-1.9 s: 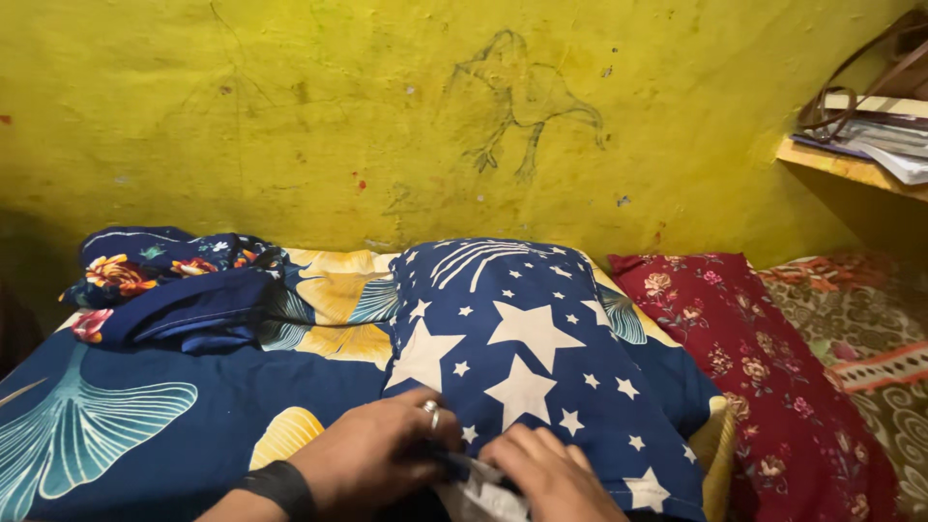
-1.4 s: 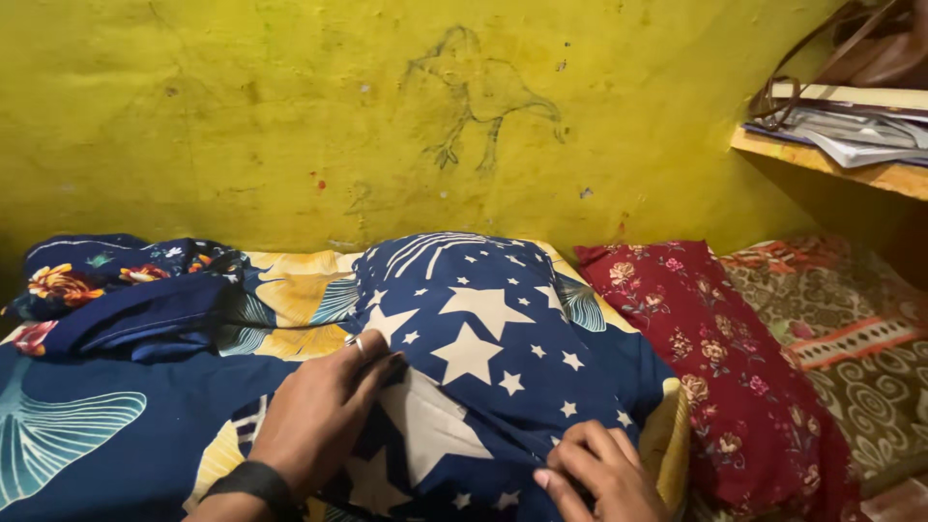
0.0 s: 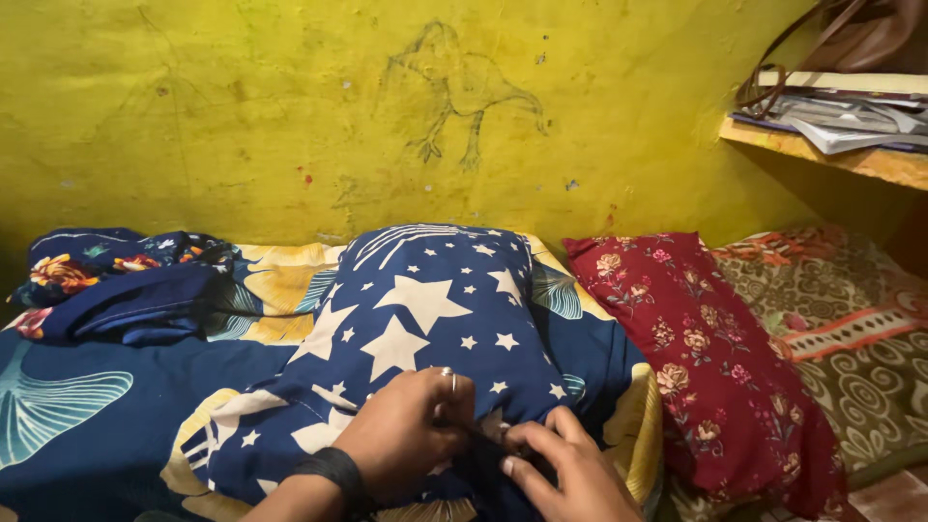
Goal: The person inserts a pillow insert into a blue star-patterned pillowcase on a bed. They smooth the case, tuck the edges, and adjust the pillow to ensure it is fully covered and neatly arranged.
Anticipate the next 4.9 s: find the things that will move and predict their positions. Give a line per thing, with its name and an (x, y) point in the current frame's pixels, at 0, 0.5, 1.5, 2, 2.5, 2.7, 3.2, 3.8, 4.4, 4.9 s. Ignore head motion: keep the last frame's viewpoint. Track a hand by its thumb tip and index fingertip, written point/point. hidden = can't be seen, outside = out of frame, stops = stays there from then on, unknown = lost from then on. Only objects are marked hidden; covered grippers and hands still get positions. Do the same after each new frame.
blue star-patterned pillow: (428, 355) (424, 350) (437, 354) (455, 360) (470, 336) (473, 346) (468, 346) (463, 345) (456, 357) (442, 338)
left hand: (461, 442)/(453, 431) (477, 410)/(472, 414) (326, 301)/(324, 277) (376, 243)/(362, 244) (381, 214)/(387, 226) (385, 217)/(383, 226) (441, 244)/(441, 231) (426, 242)/(427, 231) (395, 285)/(398, 262) (387, 296)/(394, 269)
right hand: (514, 464)/(513, 436) (523, 414)/(528, 417) (495, 292)/(520, 276) (473, 253)/(492, 245) (507, 230)/(528, 252) (519, 231)/(554, 239) (452, 250)/(460, 238) (475, 244)/(492, 234) (481, 296)/(507, 284) (447, 308)/(481, 286)

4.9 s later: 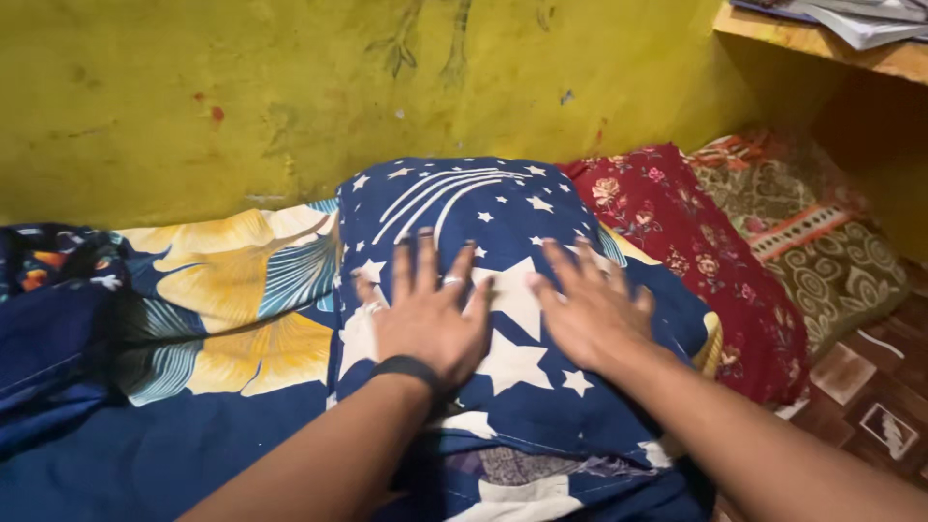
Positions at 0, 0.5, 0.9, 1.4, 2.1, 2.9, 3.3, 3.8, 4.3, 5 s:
blue star-patterned pillow: (493, 319) (561, 331) (680, 156) (572, 301) (526, 327) (526, 324) (521, 324) (521, 324) (500, 311) (538, 219)
left hand: (492, 295)/(470, 252) (421, 286)/(430, 299) (538, 296)/(535, 315) (526, 292)/(515, 342) (422, 337)/(383, 354) (331, 507)/(314, 517) (368, 359)/(358, 353) (376, 258)/(356, 247) (419, 163)/(420, 188) (422, 21)/(413, 40)
right hand: (540, 292)/(562, 255) (640, 211)/(635, 236) (536, 141)/(568, 37) (625, 258)/(670, 242) (633, 373)/(646, 350) (748, 478)/(752, 470) (688, 371)/(678, 353) (629, 237)/(652, 236) (577, 173)/(589, 181) outside

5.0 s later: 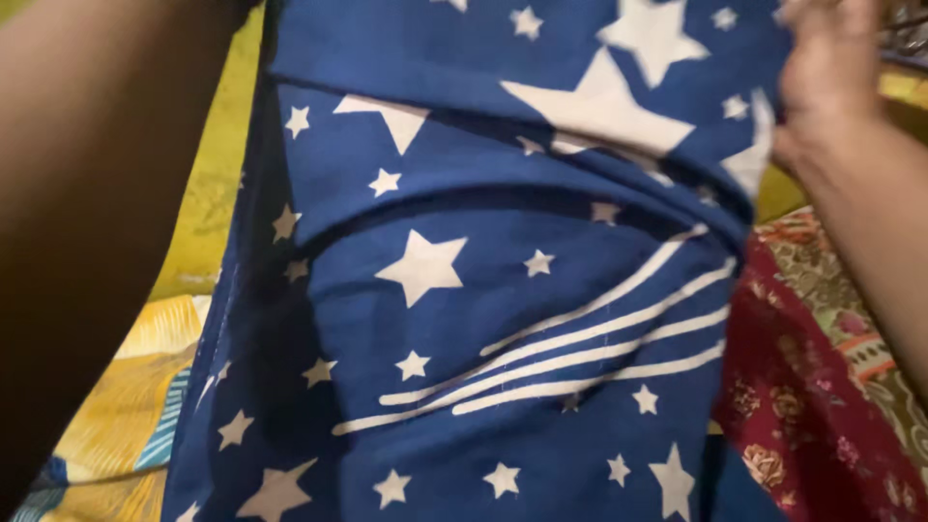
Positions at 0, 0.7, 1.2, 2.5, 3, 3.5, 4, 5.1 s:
blue star-patterned pillow: (486, 304) (442, 330) (404, 327) (375, 444) (435, 428) (408, 443) (408, 443) (444, 325)
left hand: (353, 44)/(350, 66) (352, 93)/(327, 103) (331, 245)/(330, 246) outside outside outside (235, 400)/(240, 349) (359, 219)/(358, 186)
right hand: outside (595, 182)/(616, 179) (472, 288)/(489, 309) outside outside outside (639, 447)/(656, 448) (579, 236)/(599, 227)

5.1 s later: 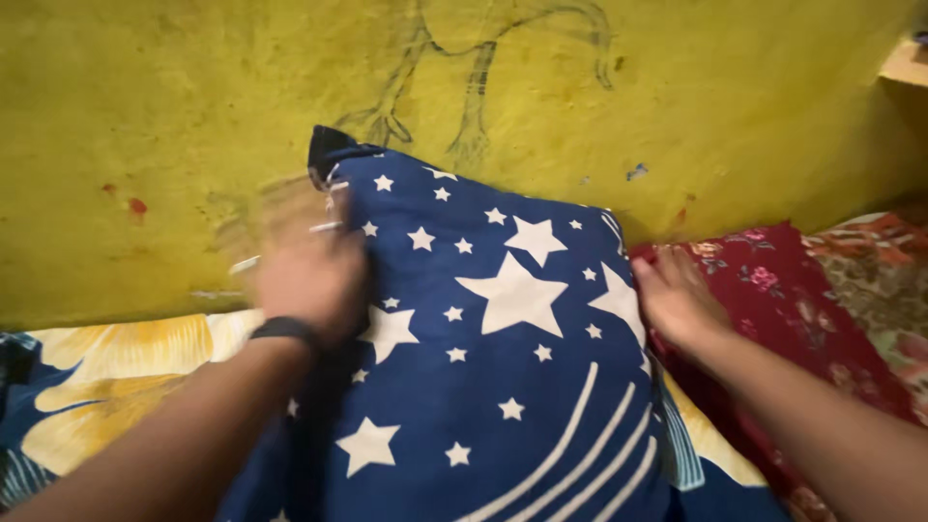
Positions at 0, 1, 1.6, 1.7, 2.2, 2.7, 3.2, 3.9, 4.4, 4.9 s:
blue star-patterned pillow: (478, 377) (475, 400) outside outside outside (457, 493) (460, 451) (450, 453) outside outside
left hand: (376, 253)/(373, 212) (317, 362)/(299, 314) outside outside outside/(373, 441) (405, 341)/(393, 291) (405, 289)/(399, 254) (367, 342)/(344, 293) (407, 459)/(393, 371) outside
right hand: (635, 262)/(654, 249) (640, 349)/(650, 361) (695, 407)/(690, 399) (679, 483)/(693, 467) (482, 490)/(492, 409) (467, 331)/(463, 288) (459, 283)/(460, 260) (485, 328)/(489, 288) (533, 404)/(547, 348) outside/(595, 453)

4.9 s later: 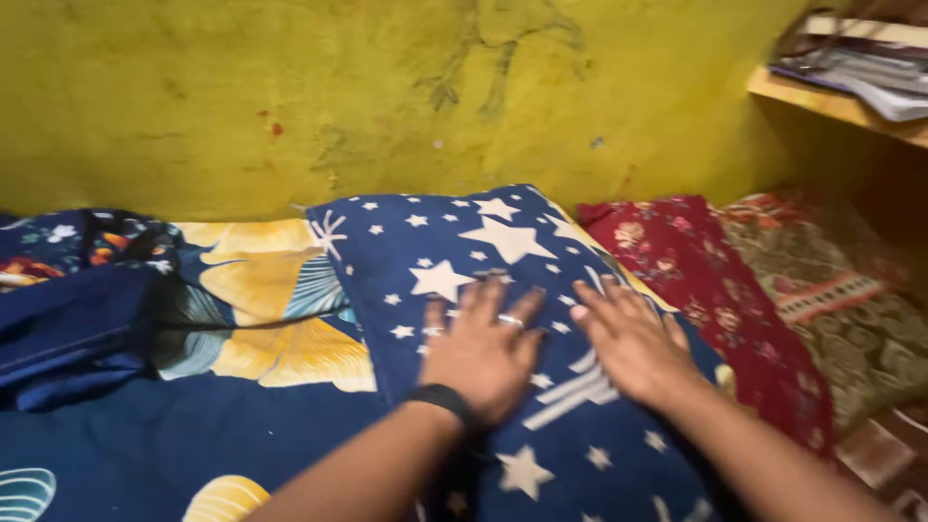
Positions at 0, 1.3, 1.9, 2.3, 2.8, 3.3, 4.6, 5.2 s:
blue star-patterned pillow: (508, 362) (610, 399) (703, 99) (573, 365) (587, 349) (533, 296) (525, 293) (558, 321)
left hand: (533, 330)/(526, 285) (560, 468)/(470, 419) (593, 23)/(597, 27) (477, 351)/(434, 354) (559, 353)/(527, 308) (530, 250)/(513, 223) (452, 206)/(429, 195) (483, 267)/(447, 243)
right hand: (589, 323)/(591, 289) (725, 415)/(731, 375) (897, 52)/(829, 74) (692, 395)/(699, 379) (644, 373)/(633, 323) (568, 255)/(563, 238) (610, 225)/(618, 224) (632, 269)/(635, 248)

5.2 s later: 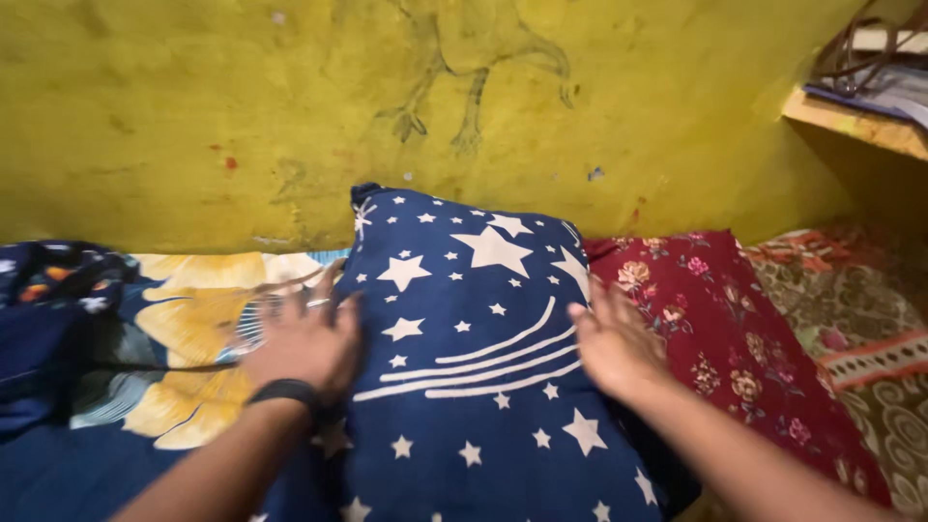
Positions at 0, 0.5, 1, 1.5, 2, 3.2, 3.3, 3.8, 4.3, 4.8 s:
blue star-patterned pillow: (471, 370) (490, 420) (478, 433) (490, 432) (483, 360) (482, 404) (486, 405) (462, 363) (467, 320) (472, 325)
left hand: (366, 303)/(340, 271) (372, 431)/(333, 370) (478, 506)/(451, 408) (328, 462)/(328, 492) (290, 388)/(307, 378) (342, 460)/(297, 399) (377, 419)/(336, 357) (346, 319)/(323, 276) (432, 252)/(422, 214) (435, 215)/(429, 195)
right hand: (577, 311)/(590, 285) (632, 438)/(658, 399) (628, 478)/(646, 435) (658, 502)/outside (651, 484)/(628, 443) (638, 439)/(673, 409) (613, 405)/(652, 369) (571, 331)/(598, 301) (557, 257)/(581, 250) (526, 235)/(537, 222)

